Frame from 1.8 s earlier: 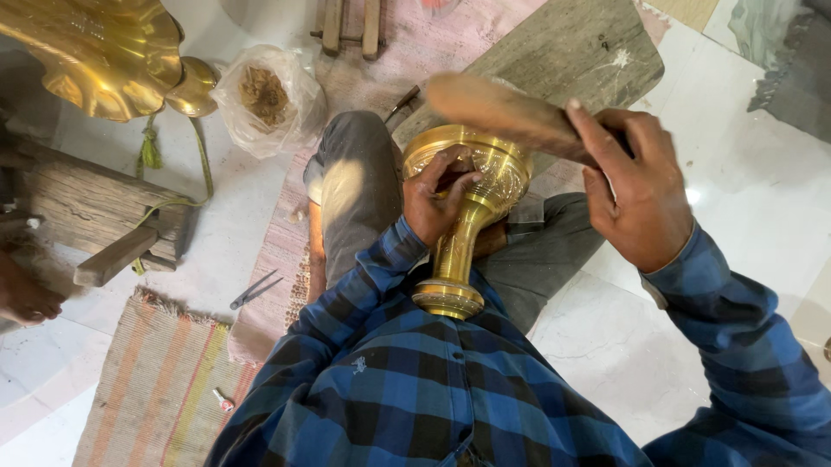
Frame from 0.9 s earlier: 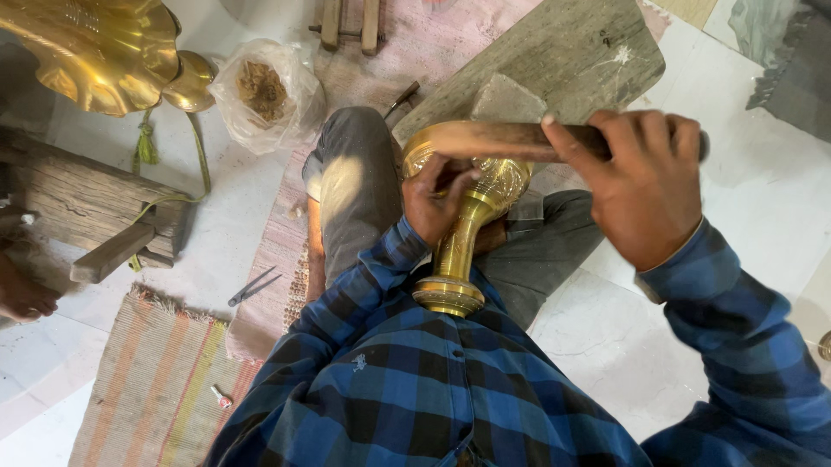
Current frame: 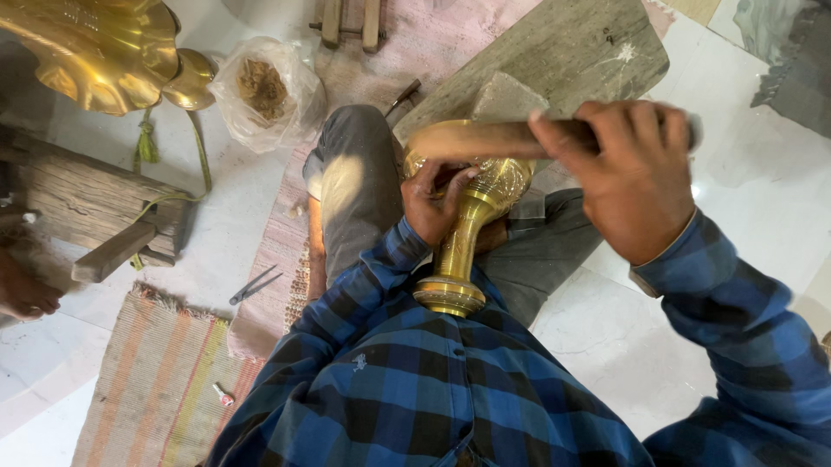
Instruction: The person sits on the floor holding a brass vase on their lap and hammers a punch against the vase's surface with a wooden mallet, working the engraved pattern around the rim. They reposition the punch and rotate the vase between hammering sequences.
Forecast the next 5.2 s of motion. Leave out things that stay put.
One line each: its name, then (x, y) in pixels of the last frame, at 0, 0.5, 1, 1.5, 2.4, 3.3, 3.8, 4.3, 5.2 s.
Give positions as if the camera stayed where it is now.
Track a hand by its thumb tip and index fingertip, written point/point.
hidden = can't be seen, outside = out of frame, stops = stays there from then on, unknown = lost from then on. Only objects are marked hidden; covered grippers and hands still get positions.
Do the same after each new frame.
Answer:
wooden mallet: (548, 137) (525, 136) (545, 141) (552, 142) (535, 152) (557, 146) (548, 159) (531, 166) (565, 223)
small metal punch: (454, 166) (455, 165) (454, 166) (452, 167) hidden (449, 169) hidden hidden (383, 187)
left hand: (470, 172)/(461, 148) (472, 174)/(464, 157) (470, 170)/(462, 156) (467, 174)/(458, 152) (463, 175)/(459, 163) (462, 175)/(448, 159) (459, 176)/(450, 161) (457, 176)/(450, 163) (382, 176)/(365, 158)
right hand: (581, 152)/(544, 122) (583, 158)/(544, 113) (586, 155)/(540, 127) (602, 161)/(548, 127) (576, 165)/(538, 137) (579, 159)/(546, 132) (577, 166)/(535, 137) (569, 173)/(523, 147) (532, 252)/(542, 234)

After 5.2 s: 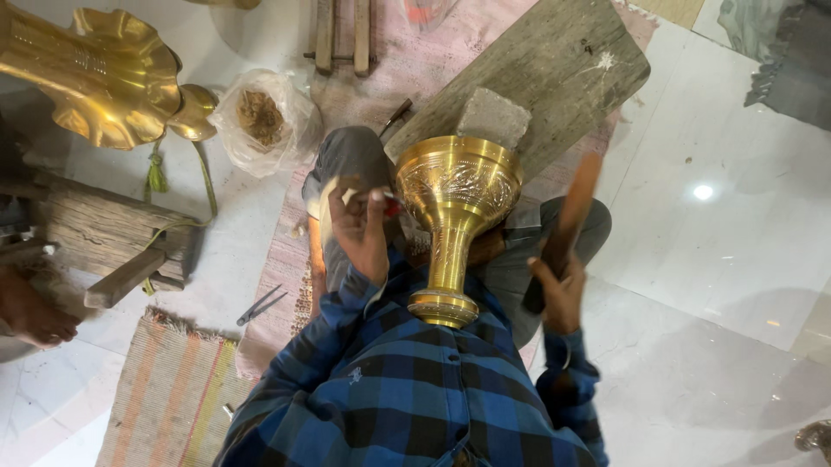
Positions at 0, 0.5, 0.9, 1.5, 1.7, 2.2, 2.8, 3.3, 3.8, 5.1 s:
wooden mallet: (565, 230) (479, 276) (469, 270) (428, 300) (455, 288) (463, 287) (502, 258) (536, 226) (600, 125) (566, 148)
small metal punch: (379, 204) (429, 241) (417, 236) (402, 244) (401, 241) (410, 241) (430, 196) (447, 157) (454, 154) (420, 168)
left hand: (377, 193)/(361, 176) (428, 240)/(417, 216) (415, 232)/(403, 210) (407, 238)/(392, 218) (402, 241)/(387, 221) (413, 245)/(400, 221) (419, 223)/(407, 199) (453, 165)/(463, 128) (460, 168)/(476, 128) (435, 164)/(415, 149)
right hand: (533, 261)/(543, 242) (459, 327)/(470, 273) (454, 315)/(473, 280) (441, 318)/(455, 280) (443, 329)/(467, 281) (447, 326)/(474, 295) (473, 297)/(491, 273) (543, 260)/(565, 221) (600, 180)/(620, 116) (590, 175)/(561, 137)

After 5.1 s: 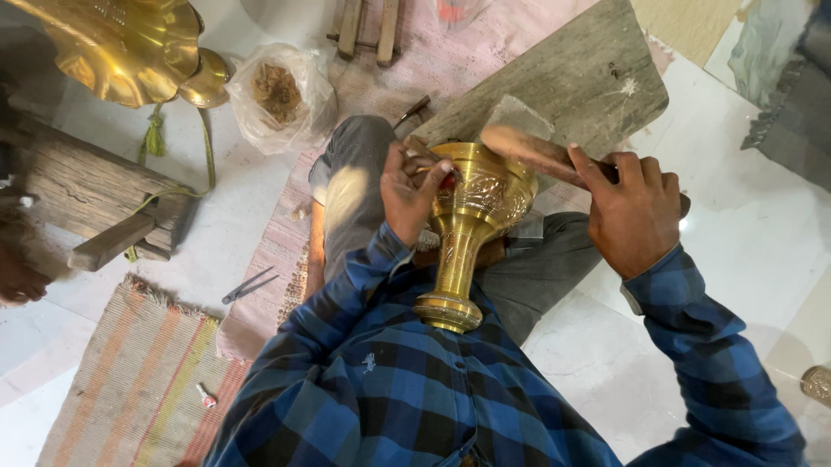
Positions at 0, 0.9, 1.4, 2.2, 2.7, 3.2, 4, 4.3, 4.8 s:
wooden mallet: (578, 166) (527, 93) (521, 95) (510, 97) (482, 105) (543, 114) (573, 124) (581, 135) (626, 135)
small metal punch: (431, 166) (445, 179) (447, 176) (451, 172) (453, 171) (454, 170) (457, 176) (442, 172) (486, 145)
left hand: (447, 164)/(428, 146) (457, 173)/(441, 156) (463, 170)/(451, 152) (467, 173)/(457, 161) (471, 172)/(459, 157) (472, 173)/(461, 164) (476, 176)/(468, 164) (456, 169)/(444, 147) (490, 162)/(496, 116)
right hand: (598, 195)/(575, 154) (524, 121)/(467, 102) (522, 121)/(472, 97) (564, 118)/(492, 80) (541, 126)/(487, 92) (571, 132)/(524, 92) (570, 137)/(520, 105) (614, 148)/(586, 113) (656, 168)/(662, 117)

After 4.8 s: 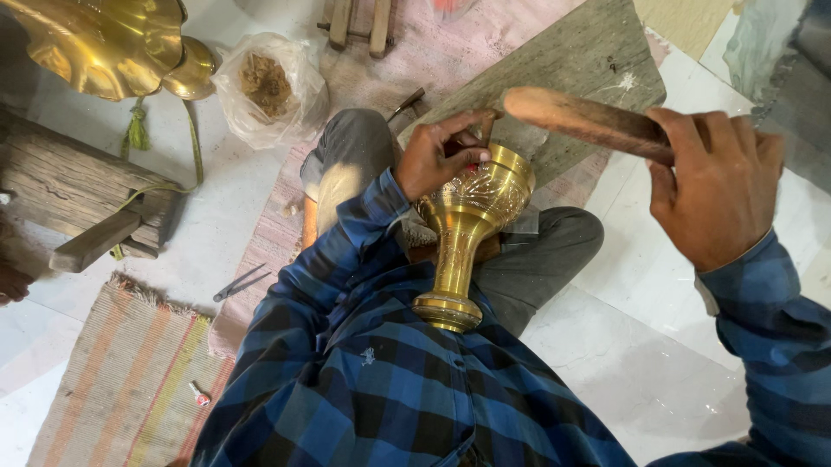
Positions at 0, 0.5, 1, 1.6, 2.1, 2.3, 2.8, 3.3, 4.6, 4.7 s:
wooden mallet: (623, 131) (618, 66) (603, 100) (536, 223) (550, 229) (553, 226) (582, 198) (585, 201) (593, 181) (604, 182)
small metal punch: (482, 140) (483, 140) (484, 143) (512, 155) (521, 165) (520, 165) (520, 159) (519, 166) (512, 155) (512, 158)
left hand: (485, 157)/(492, 110) (483, 157)/(492, 114) (485, 161)/(495, 117) (498, 173)/(526, 136) (505, 180)/(544, 157) (507, 181)/(545, 149) (505, 176)/(538, 150) (503, 180)/(538, 154) (501, 175)/(524, 146) (499, 177)/(525, 146)
right hand: (652, 165)/(660, 113) (623, 126)/(623, 56) (632, 150)/(632, 87) (530, 268)/(556, 232) (544, 269)/(571, 235) (568, 267)/(580, 225) (592, 244)/(607, 196) (580, 248)/(596, 222) (607, 232)/(610, 188) (607, 228)/(632, 190)

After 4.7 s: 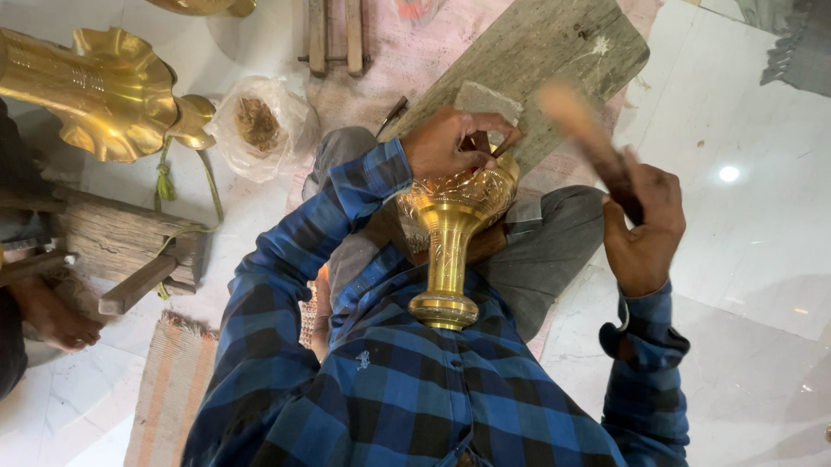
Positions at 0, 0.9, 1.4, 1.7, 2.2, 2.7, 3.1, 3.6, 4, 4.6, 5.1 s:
wooden mallet: (600, 153) (573, 138) (566, 125) (572, 117) (580, 108) (604, 93) (563, 136) (560, 158) (572, 119) (613, 115) (555, 159)
small metal punch: (503, 147) (495, 141) (487, 135) (488, 135) (486, 139) (486, 138) (486, 139) (477, 148) stops
left hand: (493, 168)/(513, 132) (488, 163)/(502, 124) (483, 159)/(491, 121) (485, 159)/(493, 119) (485, 162)/(489, 126) (484, 161)/(492, 125) (482, 162)/(488, 128) (473, 169)/(481, 130) (476, 172)/(486, 134) stops
right hand: (615, 201)/(629, 157) (614, 175)/(591, 127) (616, 164)/(587, 114) (610, 157)/(590, 112) (617, 147)/(595, 101) (601, 156)/(629, 89) (614, 176)/(590, 134) (613, 193)/(586, 156) (608, 155)/(610, 100) (607, 184)/(636, 130) (595, 203)/(580, 156)

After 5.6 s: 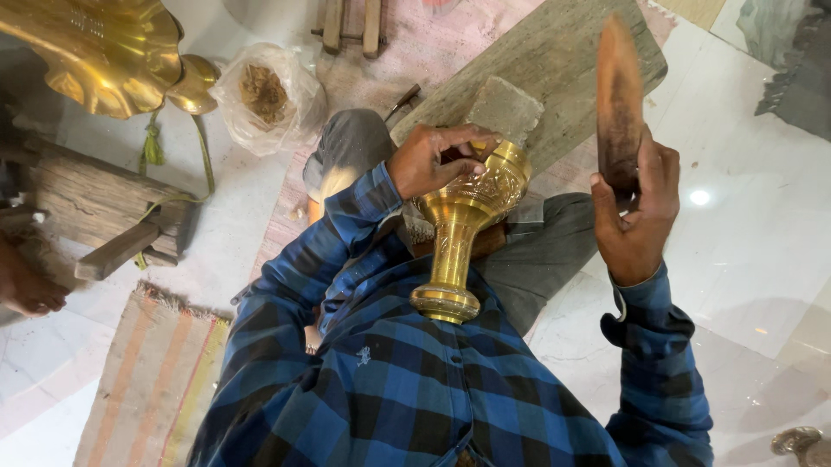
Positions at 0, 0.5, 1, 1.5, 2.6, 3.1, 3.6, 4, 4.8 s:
wooden mallet: (619, 117) (605, 136) (593, 155) (543, 204) (625, 233) (629, 258) (556, 218) (597, 228) (536, 218)
small metal punch: (484, 152) (484, 153) (479, 157) (485, 157) (484, 166) (477, 166) stops
left hand: (481, 171)/(499, 133) (478, 171)/(497, 136) (475, 173)/(496, 139) (484, 174)/(510, 148) (481, 182)/(515, 173) (476, 184)/(509, 176) (472, 178)/(505, 166) (474, 190)/(503, 174) (467, 181)/(501, 166)
right hand: (599, 181)/(638, 127) (601, 187)/(633, 135) (603, 198)/(629, 160) (556, 245)/(568, 207) (573, 259)/(629, 237) (576, 266)/(639, 256) (558, 263)/(583, 227) (569, 257)/(615, 233) (554, 270)/(560, 227)

